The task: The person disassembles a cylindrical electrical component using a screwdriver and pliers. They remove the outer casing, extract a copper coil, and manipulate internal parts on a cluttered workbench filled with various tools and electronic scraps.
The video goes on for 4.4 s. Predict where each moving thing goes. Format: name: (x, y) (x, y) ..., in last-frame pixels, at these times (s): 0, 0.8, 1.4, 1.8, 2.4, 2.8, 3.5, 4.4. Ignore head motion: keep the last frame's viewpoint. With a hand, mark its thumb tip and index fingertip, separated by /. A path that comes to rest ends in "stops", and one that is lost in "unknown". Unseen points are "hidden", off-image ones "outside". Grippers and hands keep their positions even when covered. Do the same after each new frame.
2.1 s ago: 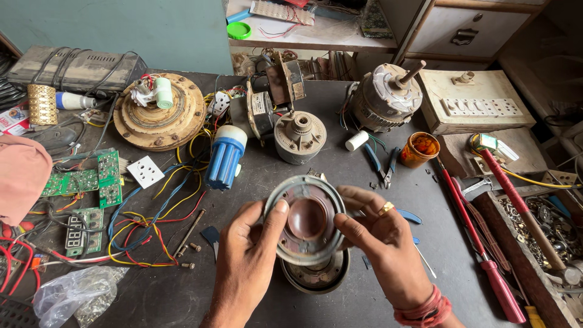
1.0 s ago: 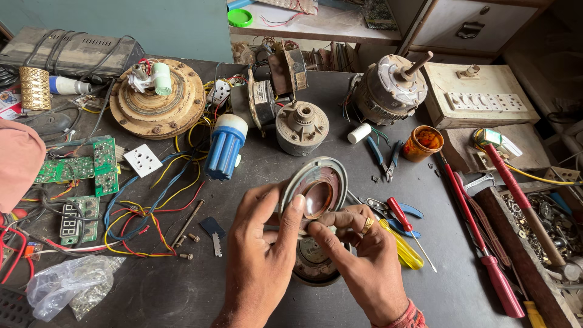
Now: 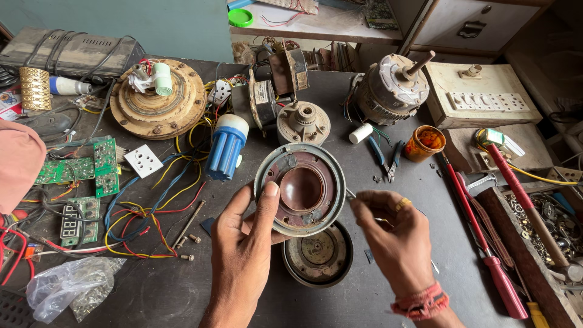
round metal speaker driver cover with brown diaphragm and copper coil: (301, 190) (304, 204) (309, 208) (306, 206) (294, 196) (288, 192) (295, 202) (300, 208)
left hand: (271, 186)/(287, 189) (286, 200)/(284, 192) (296, 203)/(294, 194) (288, 197)/(287, 190) (275, 190)/(276, 186) (263, 184)/(275, 185) (275, 191)/(279, 198) (283, 196)/(281, 195)
right hand: (357, 207)/(358, 201) (330, 250)/(298, 227) (320, 245)/(310, 233) (324, 245)/(314, 230) (335, 232)/(336, 217) (365, 205)/(366, 198) (327, 251)/(303, 222) (328, 248)/(317, 230)

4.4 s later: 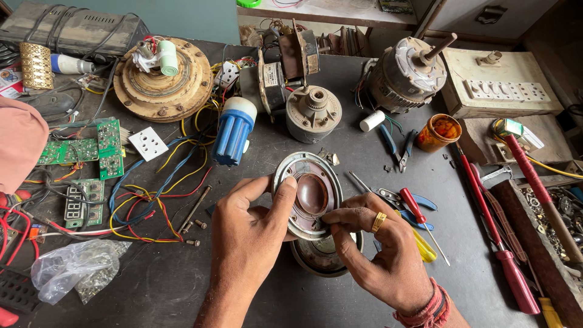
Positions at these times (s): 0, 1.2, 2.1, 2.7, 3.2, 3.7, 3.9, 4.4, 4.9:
round metal speaker driver cover with brown diaphragm and copper coil: (310, 195) (312, 202) (317, 200) (309, 192) (309, 192) (312, 194) (312, 195) (313, 192) (331, 213)
left hand: (294, 182)/(290, 181) (306, 194)/(299, 184) (308, 189)/(300, 184) (293, 183)/(291, 180) (288, 179)/(296, 181) (298, 183)/(294, 185) (295, 182)/(296, 180) (293, 180)/(295, 185) (315, 200)/(317, 195)
right hand: (337, 236)/(326, 218) (328, 242)/(322, 224) (325, 232)/(321, 229) (336, 229)/(327, 213) (336, 231)/(329, 213) (336, 238)/(324, 225) (341, 237)/(326, 227) (342, 230)/(327, 215) (353, 209)/(349, 189)

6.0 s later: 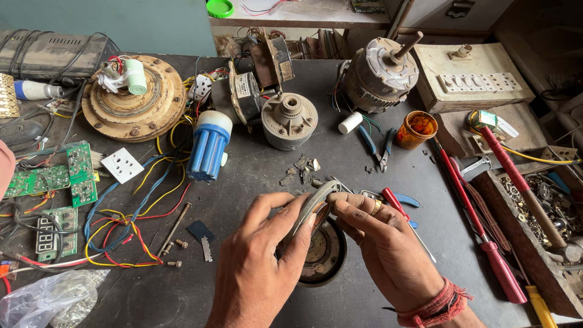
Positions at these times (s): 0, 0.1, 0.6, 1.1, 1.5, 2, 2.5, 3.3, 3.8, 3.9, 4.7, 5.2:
round metal speaker driver cover with brown diaphragm and copper coil: (312, 212) (314, 212) (314, 211) (329, 216) (316, 210) (300, 207) (289, 216) (283, 220) (287, 216) (288, 216) (294, 221) (301, 221)
left hand: (309, 220)/(306, 192) (311, 221)/(306, 198) (310, 221)/(306, 196) (328, 231)/(322, 202) (300, 205)/(300, 193) (281, 198)/(262, 182) (285, 203)/(276, 195) (284, 203)/(270, 199) (290, 199)/(278, 194) (290, 198)/(279, 191) (287, 202)/(276, 200) (280, 197)/(272, 195)
right hand: (347, 206)/(331, 201) (346, 203)/(331, 202) (348, 204)/(336, 199) (349, 201)/(336, 203) (362, 196)/(351, 192) (334, 204)/(316, 201) (314, 225)/(301, 201) (310, 238)/(300, 211) (318, 221)/(303, 202) (319, 225)/(306, 201) (319, 225)/(312, 209) (329, 221)/(317, 208)

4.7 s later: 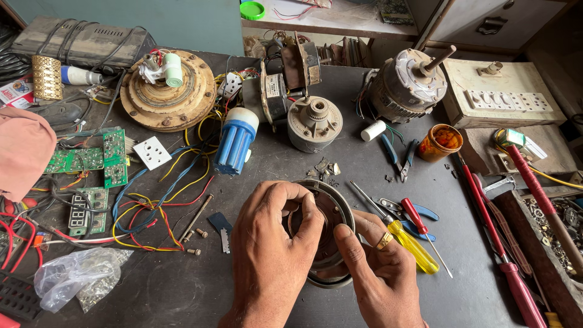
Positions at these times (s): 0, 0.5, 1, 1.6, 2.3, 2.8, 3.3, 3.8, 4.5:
round metal speaker driver cover with brown diaphragm and copper coil: (316, 222) (323, 222) (321, 223) (319, 228) (321, 239) (322, 238) (318, 238) (317, 243) (314, 250)
left hand: (312, 202)/(301, 199) (306, 197)/(298, 195) (312, 196)/(309, 189) (312, 204)/(301, 204) (310, 211)/(299, 207) (310, 209)/(299, 205) (300, 215)/(304, 201) (303, 222)/(292, 212) (290, 224)/(298, 219)
right hand: (342, 228)/(334, 212) (351, 225)/(339, 212) (347, 232)/(340, 210) (343, 235)/(337, 217) (348, 228)/(339, 226) (349, 226)/(340, 225) (342, 235)/(338, 225) (343, 231)/(337, 229) (339, 230)/(331, 237)

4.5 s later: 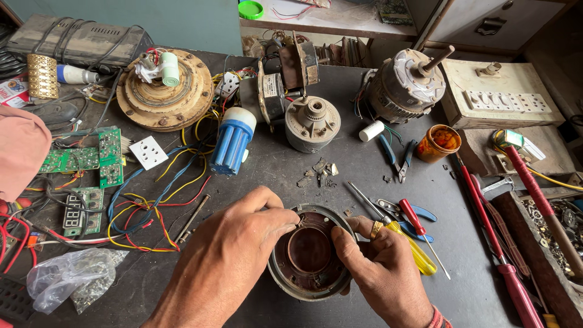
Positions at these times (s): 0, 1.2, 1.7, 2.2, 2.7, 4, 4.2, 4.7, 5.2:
round metal speaker driver cover with brown diaphragm and copper coil: (311, 251) (306, 260) (307, 256) (313, 230) (314, 227) (308, 230) (313, 241) (320, 248) (322, 253)
left hand: (286, 225)/(294, 219) (283, 247)/(271, 236) (280, 241)/(275, 228) (280, 238)/(287, 215) (289, 243)/(292, 216) (263, 196)/(301, 219) (283, 203)/(299, 236) (308, 207)/(314, 206) (319, 249)/(329, 205)
right hand: (336, 231)/(328, 238) (327, 242)/(321, 246) (336, 235)/(323, 242) (349, 232)/(332, 210) (349, 232)/(330, 208) (336, 224)/(325, 223) (343, 224)/(341, 207) (335, 236)/(334, 219) (333, 241)/(337, 220)

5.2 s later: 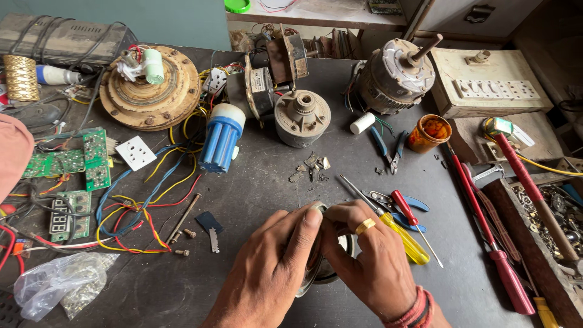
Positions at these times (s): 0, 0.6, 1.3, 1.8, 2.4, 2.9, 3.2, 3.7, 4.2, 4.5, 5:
round metal speaker driver cover with brown diaphragm and copper coil: (312, 248) (301, 240) (294, 236) (297, 243) (301, 245) (300, 244) (304, 248) (302, 245) (296, 243) (296, 242) (307, 244)
left hand: (310, 244)/(318, 200) (269, 190)/(304, 203) (259, 196)/(268, 197) (268, 195)/(294, 230) (275, 197)/(301, 234) (272, 198)/(271, 249) (295, 205)/(309, 244) (286, 205)/(305, 205) (276, 209)/(304, 207) (280, 209)/(307, 206) (295, 210)/(323, 202)
right hand: (324, 235)/(327, 214) (362, 201)/(354, 200) (349, 212)/(344, 195) (335, 223)/(330, 209) (331, 228)/(327, 209) (323, 235)/(320, 211) (327, 233)/(331, 212) (372, 203)/(374, 189) (361, 201)/(359, 186) (327, 232)/(329, 215) (333, 224)/(344, 217)

